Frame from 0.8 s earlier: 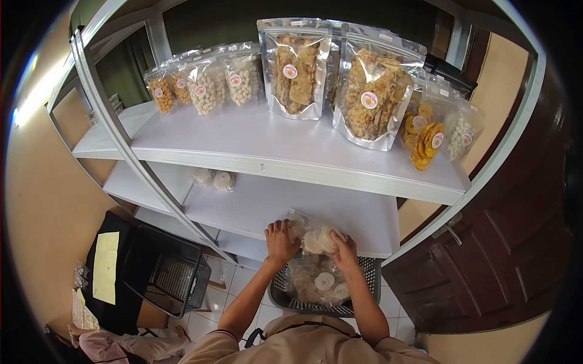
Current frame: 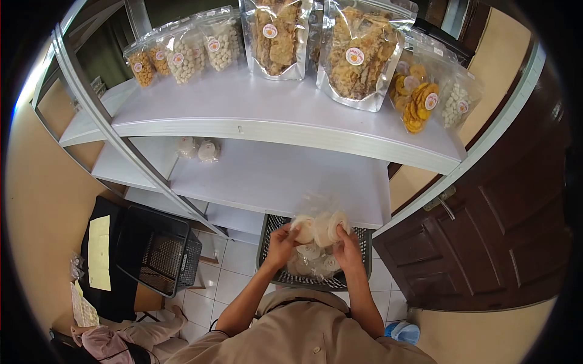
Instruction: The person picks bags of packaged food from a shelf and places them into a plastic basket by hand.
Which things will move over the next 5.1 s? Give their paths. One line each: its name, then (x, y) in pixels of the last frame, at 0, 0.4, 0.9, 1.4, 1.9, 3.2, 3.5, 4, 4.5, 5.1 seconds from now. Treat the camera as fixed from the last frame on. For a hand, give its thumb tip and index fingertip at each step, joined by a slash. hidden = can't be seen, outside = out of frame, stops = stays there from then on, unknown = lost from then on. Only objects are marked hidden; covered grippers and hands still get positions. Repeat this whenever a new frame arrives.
clear bag of round white crackers: (303, 228) (312, 248) hidden hidden hidden hidden hidden hidden hidden hidden
clear bag of round white crackers: (187, 147) (187, 147) (187, 147) (185, 153) (211, 163) (300, 258) (292, 250) (294, 245) (294, 246) (313, 257)
clear bag of round white crackers: (209, 151) (209, 151) (209, 151) (197, 152) (228, 165) (327, 252) (311, 248) (312, 240) (311, 245) (319, 248)
left hand: (302, 233)/(304, 227) (301, 245)/(304, 241) (194, 167)/(187, 172) (188, 134)/(184, 126) (211, 154)/(210, 149) (295, 255)/(304, 250) (292, 249)/(297, 244) (300, 247)/(301, 241) (298, 246)/(300, 240) (320, 259)/(314, 254)
right hand: (340, 228)/(335, 221) (334, 238)/(331, 231) (291, 219)/(299, 224) (191, 148)/(202, 139) (222, 159)/(227, 150) (340, 250)/(337, 252) (334, 250)/(332, 250) (339, 247)/(341, 245) (343, 245)/(347, 244) (327, 253)/(323, 255)

